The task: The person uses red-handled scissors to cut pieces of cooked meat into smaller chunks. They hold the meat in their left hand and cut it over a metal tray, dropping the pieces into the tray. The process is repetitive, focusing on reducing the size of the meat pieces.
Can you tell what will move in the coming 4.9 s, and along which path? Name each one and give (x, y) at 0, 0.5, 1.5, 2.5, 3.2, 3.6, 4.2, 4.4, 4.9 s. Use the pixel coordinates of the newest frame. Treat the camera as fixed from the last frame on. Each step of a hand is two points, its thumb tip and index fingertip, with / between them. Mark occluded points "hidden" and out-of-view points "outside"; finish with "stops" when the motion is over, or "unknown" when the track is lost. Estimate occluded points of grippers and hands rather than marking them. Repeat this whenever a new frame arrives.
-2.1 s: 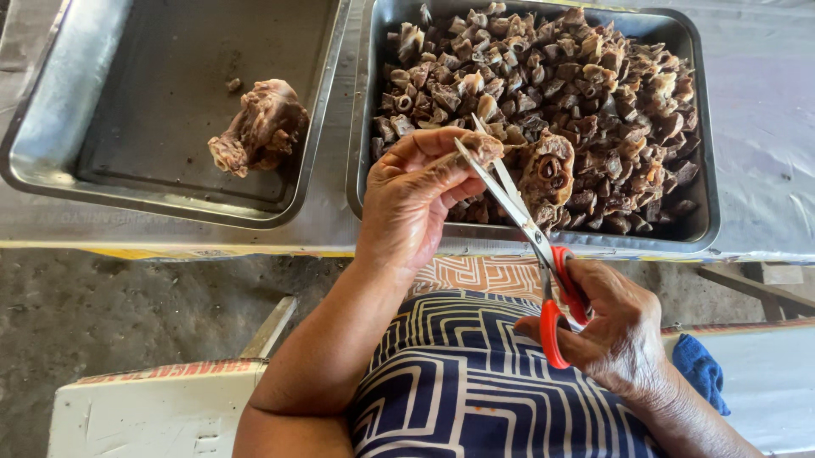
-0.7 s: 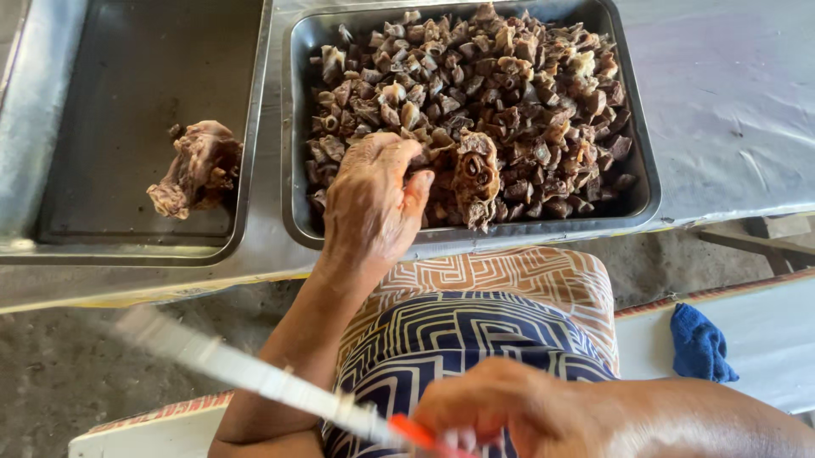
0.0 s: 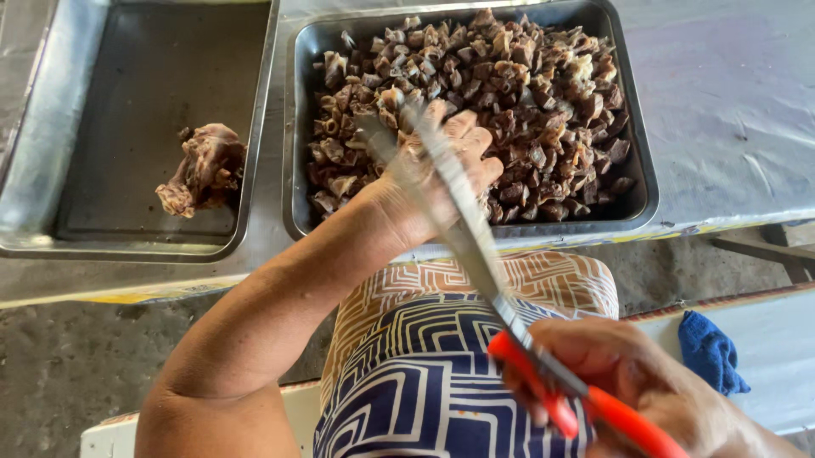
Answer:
red-handled scissors: (502, 303) (589, 244) (525, 228) (517, 230) (511, 227) (508, 221) (501, 217) (499, 220) (513, 218)
large meat chunk with tube opening: (443, 141) (419, 97) (476, 157) (466, 169) (461, 168) (459, 182) (448, 171) (426, 149) (383, 117)
left hand: (458, 204)/(453, 200) (431, 133)/(432, 101) (464, 191)/(451, 139) (445, 200)/(455, 143) (441, 197)/(456, 148) (443, 218)/(459, 165) (433, 185)/(459, 145) (397, 153)/(439, 122) (383, 136)/(364, 75)
right hand: (563, 421)/(512, 370) (569, 333)/(568, 282) (514, 316)/(534, 269) (518, 314)/(527, 286) (510, 313)/(516, 281) (506, 318)/(511, 271) (502, 297)/(499, 269) (502, 299)/(498, 264) (524, 279)/(513, 281)

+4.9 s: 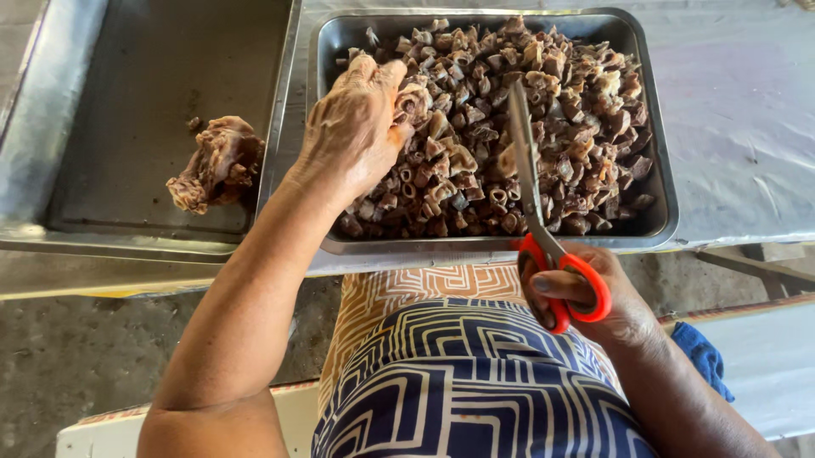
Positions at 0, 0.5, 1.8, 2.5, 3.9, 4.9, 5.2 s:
red-handled scissors: (534, 216) (564, 208) (561, 236) (533, 227) (522, 222) (505, 217) (497, 218)
large meat chunk with tube opening: (407, 108) (391, 121) stops
ragged tan meat piece: (453, 160) hidden (454, 131) (496, 153) (491, 173) (471, 168) (451, 162)
left hand: (399, 128)/(383, 65) (454, 136)/(441, 152) (449, 149)/(442, 125) (487, 180)/(470, 171) (484, 187)/(484, 162) (472, 181)/(468, 165) (450, 162)/(448, 150)
right hand: (545, 278)/(530, 279) (647, 258)/(537, 258) (541, 330)/(561, 274) (520, 311)/(548, 273) (497, 304)/(538, 266) (499, 297)/(512, 262) (507, 303)/(507, 278)

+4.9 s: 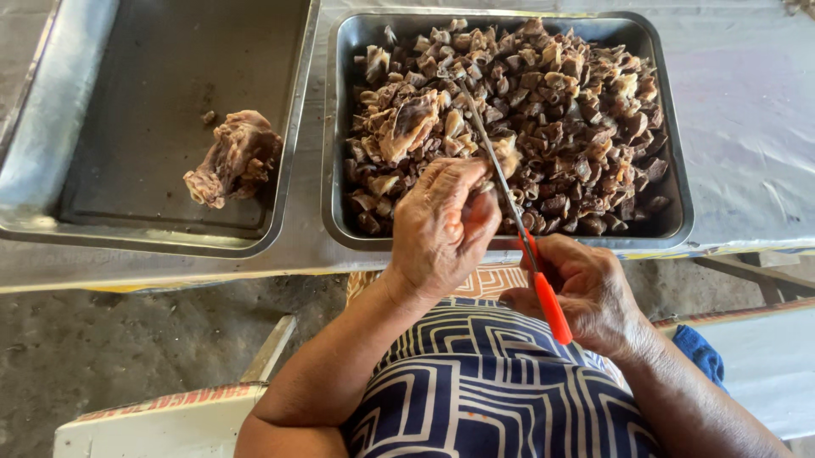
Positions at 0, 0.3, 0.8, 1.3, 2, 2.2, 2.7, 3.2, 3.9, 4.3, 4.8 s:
red-handled scissors: (517, 221) (507, 222) (547, 218) (546, 200) (596, 214) (602, 218) (557, 229) (552, 228) (566, 230) (598, 228) (584, 228)
ragged tan meat piece: (486, 172) (465, 164) (408, 128) (430, 136) hidden hidden hidden hidden hidden hidden hidden
small pale meat piece: hidden (500, 150) (500, 150) (500, 150) (511, 134) (515, 129) (524, 116) (533, 134) (519, 123) hidden hidden
left hand: (490, 185)/(487, 168) (466, 164)/(465, 152) (408, 143)/(405, 113) (426, 145)/(423, 102) (485, 148)/(474, 167) (486, 139)/(481, 154) (515, 114)/(522, 116) (525, 138)/(525, 134) (515, 127)/(515, 89) (466, 182)/(482, 178) (477, 142)/(483, 106)
right hand: (508, 301)/(521, 267) (516, 307)/(515, 283) (537, 297)/(521, 260) (639, 242)/(532, 265) (633, 293)/(578, 265) (631, 297)/(579, 268) (559, 315)/(556, 273) (538, 314)/(562, 266) (557, 305)/(566, 268) (581, 301)/(584, 264) (570, 310)/(584, 265)

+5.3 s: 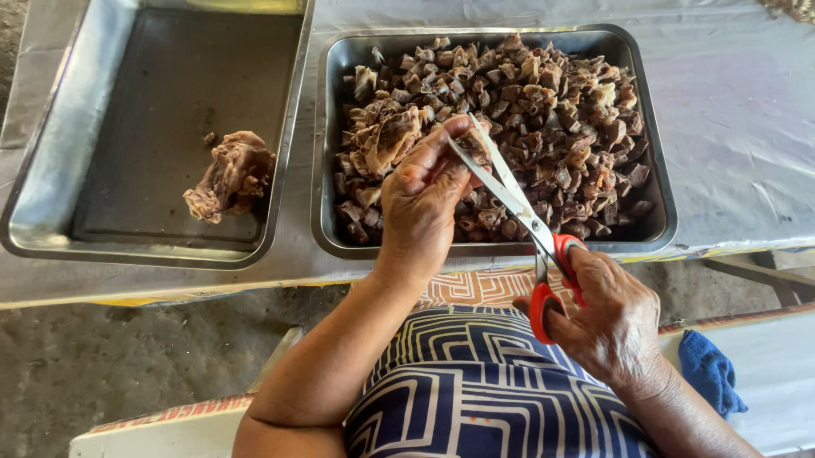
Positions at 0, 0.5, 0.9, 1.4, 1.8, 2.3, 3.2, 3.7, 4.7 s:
red-handled scissors: (535, 225) (527, 221) (527, 216) (528, 212) (522, 226) (513, 234) (521, 237) (518, 238) (514, 239)
brown gristly meat piece: (472, 144) (474, 141) (492, 159) (497, 159) (496, 158) (487, 158) (490, 154) (482, 148) (472, 146)
left hand: (464, 158)/(467, 123) (468, 155)/(475, 126) (485, 173)/(493, 155) (488, 173)/(495, 163) (480, 163)/(482, 153) (467, 154)/(471, 159) (475, 159)/(474, 153) (446, 116)/(446, 131) (454, 147)/(461, 128)
right hand: (521, 302)/(567, 251) (521, 292)/(558, 267) (508, 291)/(554, 255) (500, 302)/(555, 272) (513, 299)/(531, 273) (500, 315)/(518, 273) (511, 311)/(530, 289) (516, 320)/(533, 292) (503, 324)/(526, 291)

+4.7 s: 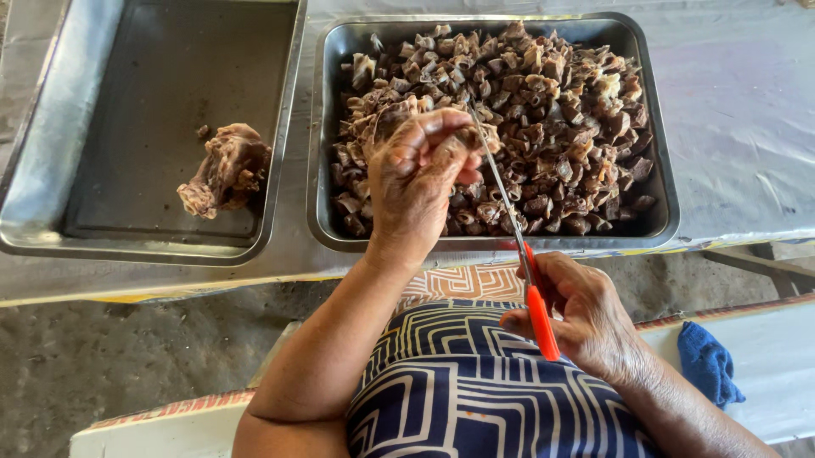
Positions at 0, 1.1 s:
brown gristly meat piece: (476, 137) (501, 159)
left hand: (458, 138)/(466, 118) (479, 155)/(487, 147)
right hand: (505, 319)/(529, 286) (514, 299)/(539, 275)

